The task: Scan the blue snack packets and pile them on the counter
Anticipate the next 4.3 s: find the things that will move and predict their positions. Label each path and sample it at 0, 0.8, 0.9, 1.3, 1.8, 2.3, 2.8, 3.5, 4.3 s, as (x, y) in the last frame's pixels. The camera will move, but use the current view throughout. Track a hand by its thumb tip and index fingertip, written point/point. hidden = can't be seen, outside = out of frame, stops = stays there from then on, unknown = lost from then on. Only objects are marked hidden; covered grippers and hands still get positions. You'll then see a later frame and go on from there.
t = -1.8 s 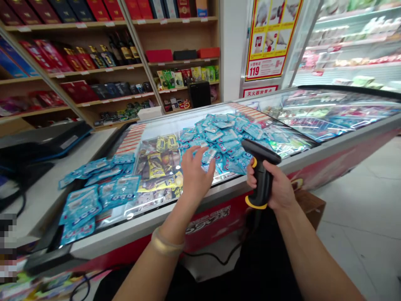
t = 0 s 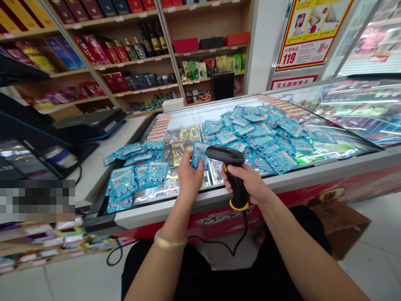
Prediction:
black and yellow barcode scanner: (232, 171) (196, 179) (192, 182) (203, 177) (318, 168) (333, 170) (323, 174) (274, 176) (190, 180)
blue snack packet: (200, 156) (137, 170) (129, 178) (128, 178) (127, 179) (127, 179) (127, 179) (127, 179) hidden
blue snack packet: hidden hidden hidden hidden hidden (265, 149) (274, 145) (237, 151) (116, 173)
left hand: (201, 160)/(197, 155) (139, 172)/(128, 163) (140, 175)/(132, 169) (145, 170)/(141, 163) (259, 157)/(255, 146) (279, 165)/(269, 151) (272, 153)/(266, 146) (239, 157)/(236, 154) (117, 177)/(106, 166)
right hand: (225, 167)/(225, 175) (187, 176)/(190, 181) (183, 178)/(187, 183) (196, 173)/(195, 178) (320, 161)/(305, 163) (336, 164)/(320, 165) (324, 167)/(308, 168) (271, 171)/(262, 176) (183, 173)/(182, 178)

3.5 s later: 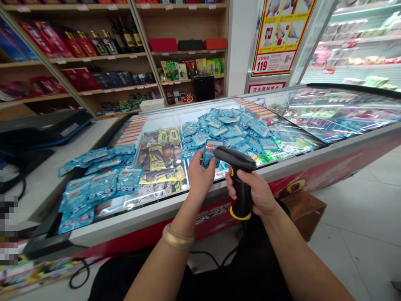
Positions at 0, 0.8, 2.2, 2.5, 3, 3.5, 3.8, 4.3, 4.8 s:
black and yellow barcode scanner: (239, 176) (160, 187) (271, 168) (270, 168) (251, 167) (216, 169) (216, 170) (176, 176) (140, 190)
blue snack packet: (211, 154) (73, 186) (76, 190) (76, 190) (76, 190) (76, 190) (76, 190) hidden hidden
blue snack packet: hidden hidden hidden (230, 161) (206, 157) (184, 156) (185, 156) (119, 167) (81, 191)
left hand: (212, 159)/(211, 157) (75, 191)/(60, 179) (236, 163)/(225, 147) (231, 164)/(223, 151) (202, 165)/(195, 156) (184, 166)/(178, 161) (186, 166)/(180, 161) (115, 178)/(110, 164) (81, 197)/(72, 192)
right hand: (236, 171)/(230, 177) (150, 180)/(152, 185) (271, 161)/(263, 164) (271, 161)/(262, 163) (251, 159)/(243, 161) (209, 166)/(208, 171) (209, 166)/(209, 172) (168, 171)/(170, 174) (126, 184)/(133, 189)

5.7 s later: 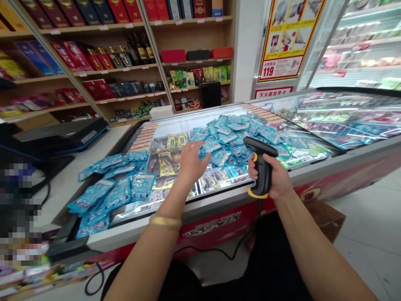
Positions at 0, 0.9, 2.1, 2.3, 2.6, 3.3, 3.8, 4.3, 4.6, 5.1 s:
black and yellow barcode scanner: (261, 163) (256, 163) (256, 165) (256, 165) (257, 165) (255, 167) (209, 175) (173, 189) (187, 182) (258, 159)
blue snack packet: (220, 157) (222, 155) (208, 139) (210, 141) (214, 145) (222, 146) (137, 163) (112, 193) stops
left hand: (207, 155)/(205, 146) (217, 162)/(223, 150) (203, 128)/(209, 140) (201, 131)/(219, 143) (211, 138)/(225, 144) (230, 149)/(231, 153) (144, 165)/(127, 153) (123, 193)/(120, 186) (123, 182)/(119, 175) (209, 145)/(205, 139)
right hand: (260, 155)/(253, 158) (256, 156)/(248, 160) (256, 156)/(248, 160) (255, 158)/(247, 162) (256, 159)/(247, 162) (254, 160)/(248, 165) (207, 169)/(204, 173) (162, 183)/(165, 188) (179, 174)/(180, 179) (256, 151)/(251, 155)

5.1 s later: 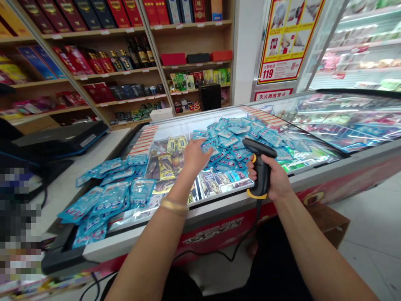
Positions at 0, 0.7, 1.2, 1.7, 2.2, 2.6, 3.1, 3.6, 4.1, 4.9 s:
black and yellow barcode scanner: (261, 164) (258, 165) (257, 164) (252, 171) (251, 173) (215, 182) (184, 193) (218, 175) (241, 168) (242, 168)
blue snack packet: (210, 149) (210, 153) (212, 152) (210, 148) (211, 149) (149, 159) (102, 197) (94, 198) stops
blue snack packet: hidden hidden hidden hidden hidden hidden hidden hidden (206, 153) (199, 148)
left hand: (210, 148)/(206, 142) (208, 159)/(207, 148) (208, 157)/(212, 150) (204, 152)/(214, 147) (206, 151)/(215, 147) (142, 170)/(151, 156) (87, 215)/(107, 192) (158, 168)/(165, 159) (206, 163)/(207, 156) (192, 140)/(194, 148)
right hand: (258, 156)/(253, 159) (257, 157)/(250, 160) (256, 157)/(250, 160) (250, 164)/(243, 167) (248, 166)/(243, 171) (209, 175)/(207, 179) (175, 185)/(176, 191) (211, 167)/(210, 172) (237, 158)/(233, 164) (238, 159)/(234, 164)

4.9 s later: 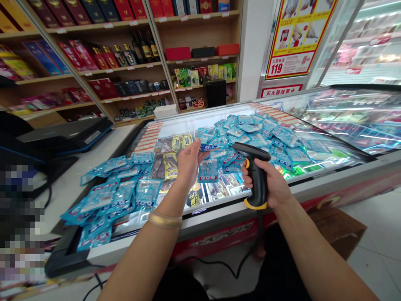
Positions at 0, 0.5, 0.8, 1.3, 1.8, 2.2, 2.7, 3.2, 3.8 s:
black and yellow barcode scanner: (256, 170) (256, 170) (250, 177) (248, 178) (247, 176) (183, 197) (183, 198) (255, 173) (249, 176)
blue snack packet: (209, 147) (214, 156) (210, 154) (205, 154) (194, 154) (116, 189) (117, 190) stops
blue snack packet: (208, 170) (208, 170) (208, 170) (208, 170) (208, 170) (208, 170) (208, 170) (209, 170) (208, 159)
left hand: (201, 138)/(202, 147) (217, 156)/(209, 148) (209, 149)/(200, 139) (206, 150)/(201, 142) (191, 149)/(187, 141) (120, 179)/(115, 172) (129, 175)/(131, 170) (214, 166)/(199, 170) (209, 164)/(198, 162)
right hand: (252, 160)/(247, 164) (252, 159)/(247, 165) (245, 167)/(243, 172) (241, 168)/(240, 175) (241, 167)/(236, 171) (173, 187)/(173, 194) (174, 187)/(175, 193) (248, 162)/(244, 167) (245, 166)/(238, 171)

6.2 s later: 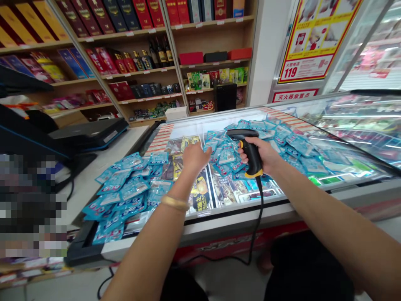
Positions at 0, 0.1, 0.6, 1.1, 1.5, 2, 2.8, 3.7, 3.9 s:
black and yellow barcode scanner: (249, 149) (247, 150) (246, 155) (246, 156) (246, 157) (244, 156) (180, 177) (238, 150) (237, 152)
blue snack packet: (211, 147) (211, 147) (205, 152) (209, 144) (215, 147) (206, 140) (127, 170) stops
blue snack packet: hidden hidden hidden hidden hidden hidden (205, 164) (209, 153) (208, 150)
left hand: (210, 148)/(201, 148) (209, 148)/(198, 150) (207, 156)/(197, 149) (206, 150)/(206, 149) (213, 152)/(213, 152) (202, 147)/(201, 143) (129, 174)/(119, 172) (211, 162)/(202, 155) (207, 157)/(204, 153)
right hand: (243, 140)/(241, 145) (242, 140)/(240, 145) (239, 147)/(236, 151) (239, 148)/(235, 153) (239, 148)/(236, 155) (236, 147)/(233, 153) (170, 168)/(173, 175) (232, 141)/(230, 146) (231, 143)/(229, 148)

